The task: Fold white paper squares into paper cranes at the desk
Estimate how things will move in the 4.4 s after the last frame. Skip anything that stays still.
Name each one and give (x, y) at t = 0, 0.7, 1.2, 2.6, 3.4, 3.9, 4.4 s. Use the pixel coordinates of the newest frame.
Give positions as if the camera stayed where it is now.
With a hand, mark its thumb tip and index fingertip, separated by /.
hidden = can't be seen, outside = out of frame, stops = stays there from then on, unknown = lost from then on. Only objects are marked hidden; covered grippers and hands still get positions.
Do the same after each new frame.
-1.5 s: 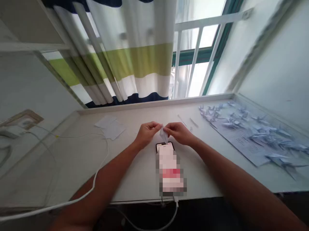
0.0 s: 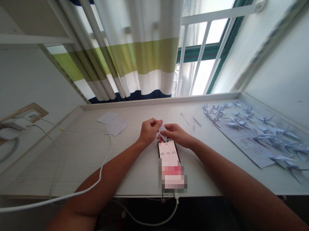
partly folded white paper: (162, 133) (161, 129) (160, 126) (164, 120) (162, 121) (161, 124) (164, 126)
left hand: (163, 120)/(161, 126) (160, 117)/(159, 123) (158, 115)/(158, 121) (164, 120)/(164, 118) (163, 122)/(163, 119) (162, 122)/(163, 120) (165, 123)/(167, 121)
right hand: (159, 132)/(160, 135) (159, 130)/(159, 135) (159, 130)/(161, 134) (166, 123)/(164, 120) (166, 123)/(165, 123) (166, 129)/(162, 129) (166, 127)/(165, 128)

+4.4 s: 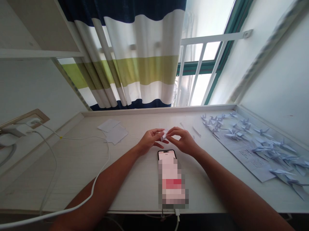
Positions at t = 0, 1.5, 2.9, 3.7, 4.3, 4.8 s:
left hand: (165, 133)/(167, 130) (166, 133)/(163, 129) (159, 138)/(159, 140) (160, 139)/(160, 140) (161, 138)/(161, 134) (162, 138)/(160, 138)
right hand: (166, 137)/(165, 138) (164, 136)/(165, 134) (164, 138)/(163, 136) (164, 138)/(162, 137) (166, 136)/(163, 136) (168, 144)/(163, 145)

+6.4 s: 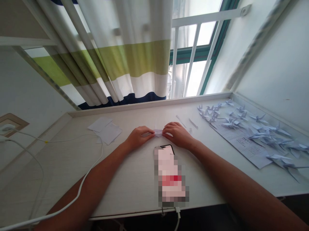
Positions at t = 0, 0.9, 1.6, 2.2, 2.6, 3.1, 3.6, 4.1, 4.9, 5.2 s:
left hand: (154, 135)/(155, 133) (153, 136)/(153, 137) (151, 135)/(154, 136) (151, 136)/(153, 138) (150, 137)/(154, 139) (148, 135)/(153, 133) (154, 135)/(153, 135) (157, 130)/(156, 124) (163, 134)/(163, 136) (162, 132)/(163, 136)
right hand: (163, 134)/(161, 135) (162, 133)/(161, 135) (163, 135)/(160, 135) (162, 134)/(162, 136) (162, 137)/(156, 139) (159, 139)/(157, 140) (159, 133)/(158, 132) (158, 130)/(158, 132) stops

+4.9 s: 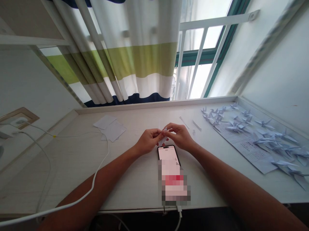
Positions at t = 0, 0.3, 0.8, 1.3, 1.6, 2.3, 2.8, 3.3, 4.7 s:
left hand: (168, 134)/(167, 136) (166, 132)/(166, 136) (168, 136)/(167, 139) (168, 137)/(167, 138) (166, 135)/(165, 138) (161, 133)/(160, 136) (160, 137)/(161, 140) (162, 137)/(163, 139) (161, 135)/(161, 133)
right hand: (161, 131)/(163, 133) (162, 129)/(163, 131) (172, 119)/(168, 126) (167, 124)/(164, 128) (168, 122)/(165, 127) (163, 137)/(158, 135) (163, 137)/(161, 139) (163, 137)/(162, 138) (163, 136)/(163, 135)

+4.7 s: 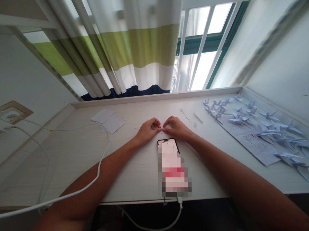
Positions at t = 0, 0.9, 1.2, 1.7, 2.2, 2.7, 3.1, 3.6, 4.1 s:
left hand: (162, 129)/(161, 126) (161, 130)/(162, 131) (162, 129)/(163, 125) (162, 129)/(162, 127) (163, 132)/(167, 131) (163, 132)/(165, 133) stops
right hand: (164, 129)/(163, 128) (165, 129)/(167, 132) (165, 129)/(167, 131) (166, 129)/(161, 127) (170, 130)/(164, 129) (168, 130)/(165, 132) stops

